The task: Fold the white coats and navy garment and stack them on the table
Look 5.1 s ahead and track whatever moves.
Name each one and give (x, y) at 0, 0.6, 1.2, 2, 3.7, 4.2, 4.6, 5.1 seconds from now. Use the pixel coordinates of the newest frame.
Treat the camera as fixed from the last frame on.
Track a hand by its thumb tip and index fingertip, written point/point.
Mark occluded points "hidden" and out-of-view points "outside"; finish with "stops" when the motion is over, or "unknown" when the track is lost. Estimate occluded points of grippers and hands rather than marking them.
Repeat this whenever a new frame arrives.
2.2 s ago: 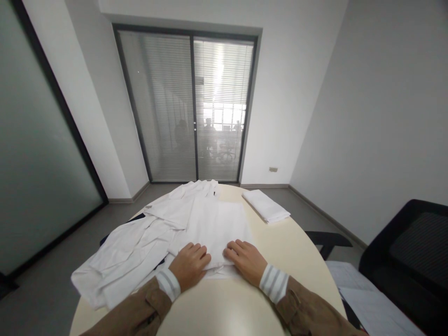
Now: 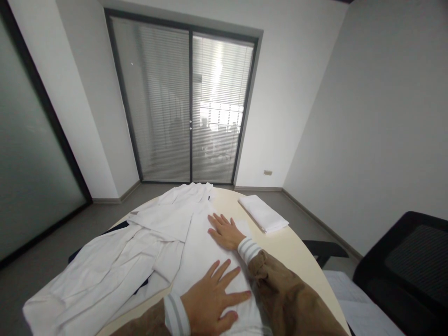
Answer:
white coat: (214, 259) (227, 266) (220, 273) (216, 270) (218, 260) (221, 258) (222, 255) (227, 256)
left hand: (236, 324)/(253, 297) (232, 301)/(235, 269) (196, 247)/(194, 232) (194, 242)/(190, 229) (184, 232)/(188, 228) (196, 240)/(191, 228) (194, 237)/(187, 223) (214, 279)/(222, 254)
right hand: (210, 231)/(209, 218) (226, 233)/(226, 222) (239, 234)/(242, 223) (242, 236)/(239, 222) (245, 243)/(240, 230) unknown

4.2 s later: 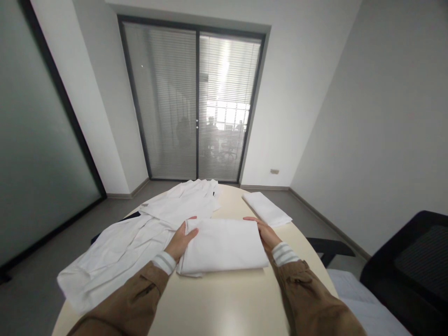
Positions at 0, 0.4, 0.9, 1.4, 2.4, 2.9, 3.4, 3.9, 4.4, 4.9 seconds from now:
white coat: (223, 245) (224, 243) (229, 245) (217, 247) (219, 247) (220, 246) (220, 246) (224, 255) (230, 241) (228, 241)
left hand: (200, 228)/(196, 218) (199, 225)/(193, 214) (216, 263)/(224, 242) (214, 252)/(215, 234) (216, 243)/(210, 226) (220, 249)/(220, 231) (204, 234)/(199, 223) (203, 232)/(197, 224) (206, 230)/(203, 222) (198, 225)/(198, 219)

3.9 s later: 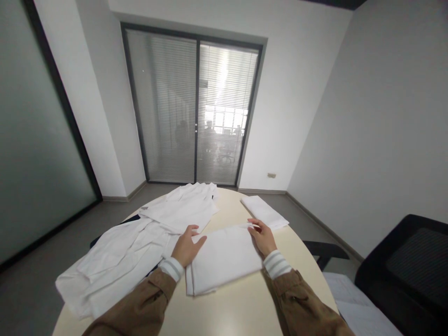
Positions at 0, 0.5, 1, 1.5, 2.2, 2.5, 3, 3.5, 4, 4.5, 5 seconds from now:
white coat: (224, 257) (230, 244) (228, 243) (248, 206) (257, 205) (259, 204) (269, 207) stops
white coat: (139, 244) (139, 244) (139, 244) (139, 244) (139, 244) (139, 244) (147, 238) (155, 231) (166, 231) (178, 224) (192, 232)
left hand: (204, 235)/(197, 227) (207, 233)/(204, 225) (199, 228)/(198, 222) (211, 250)/(213, 235) (210, 253)/(215, 238) (210, 254)/(215, 240) (179, 229)/(180, 217) (186, 225)/(192, 222) (206, 242)/(206, 223) (189, 243)/(200, 231) (189, 234)/(187, 219)
right hand: (249, 227)/(248, 221) (257, 223)/(254, 218) (251, 237)/(247, 229) (268, 210)/(268, 205) unknown

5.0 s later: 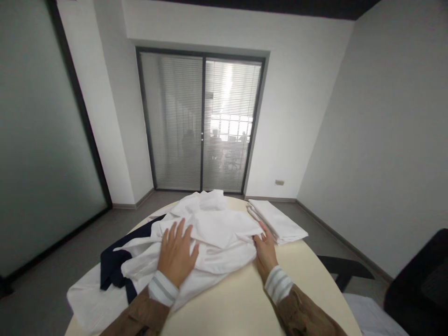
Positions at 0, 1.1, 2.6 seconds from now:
white coat: (199, 245) (220, 265) (220, 264)
left hand: (196, 246)/(194, 231) (211, 270)/(214, 249) (219, 298)/(234, 295)

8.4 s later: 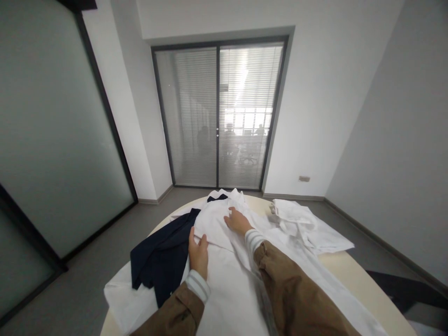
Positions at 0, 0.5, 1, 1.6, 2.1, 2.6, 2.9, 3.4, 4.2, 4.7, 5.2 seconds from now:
white coat: (232, 266) (248, 287) (251, 289) (250, 291) (249, 290) (248, 287) (249, 287) (249, 286) (251, 290) (254, 288) (257, 288)
left hand: (204, 234)/(194, 226) (209, 236)/(192, 225) (211, 237)/(193, 225) (210, 245)/(196, 226) (209, 240)/(196, 227) (207, 243)/(195, 226) (212, 243)/(196, 226) (240, 273)/(239, 255) (219, 238)/(225, 239) (239, 257)/(242, 266) (242, 273)/(246, 264)
right hand: (226, 218)/(229, 210) (264, 248)/(270, 252) (286, 257)/(291, 260) (258, 289)/(248, 257) (260, 293)/(258, 291) (256, 283)/(248, 259) (259, 268)/(252, 256) (305, 218)/(305, 217) (243, 282)/(242, 279) (260, 253)/(256, 253) (284, 242)/(282, 236)

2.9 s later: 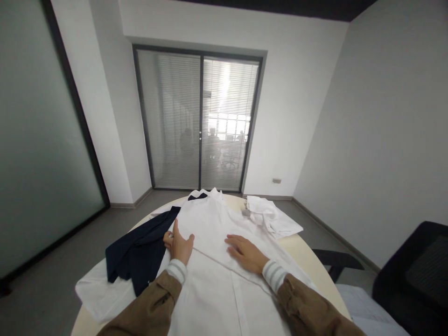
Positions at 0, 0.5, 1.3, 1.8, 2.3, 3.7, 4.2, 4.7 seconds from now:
white coat: (221, 266) (222, 266) (222, 265) (225, 265) (228, 265) (221, 254) stops
left hand: (190, 233)/(176, 220) (214, 257)/(215, 242) (197, 227)/(203, 229) (213, 241)/(216, 249) (216, 255)/(220, 247) (219, 264)/(218, 270) (218, 264)/(218, 270) (217, 260)/(217, 267)
right hand: (230, 249)/(225, 241) (267, 208)/(268, 207) (215, 258)/(215, 258) (231, 236)/(228, 238) (251, 227)/(249, 223) (246, 204)/(247, 208) (246, 207)/(244, 208) (253, 201)/(252, 196)

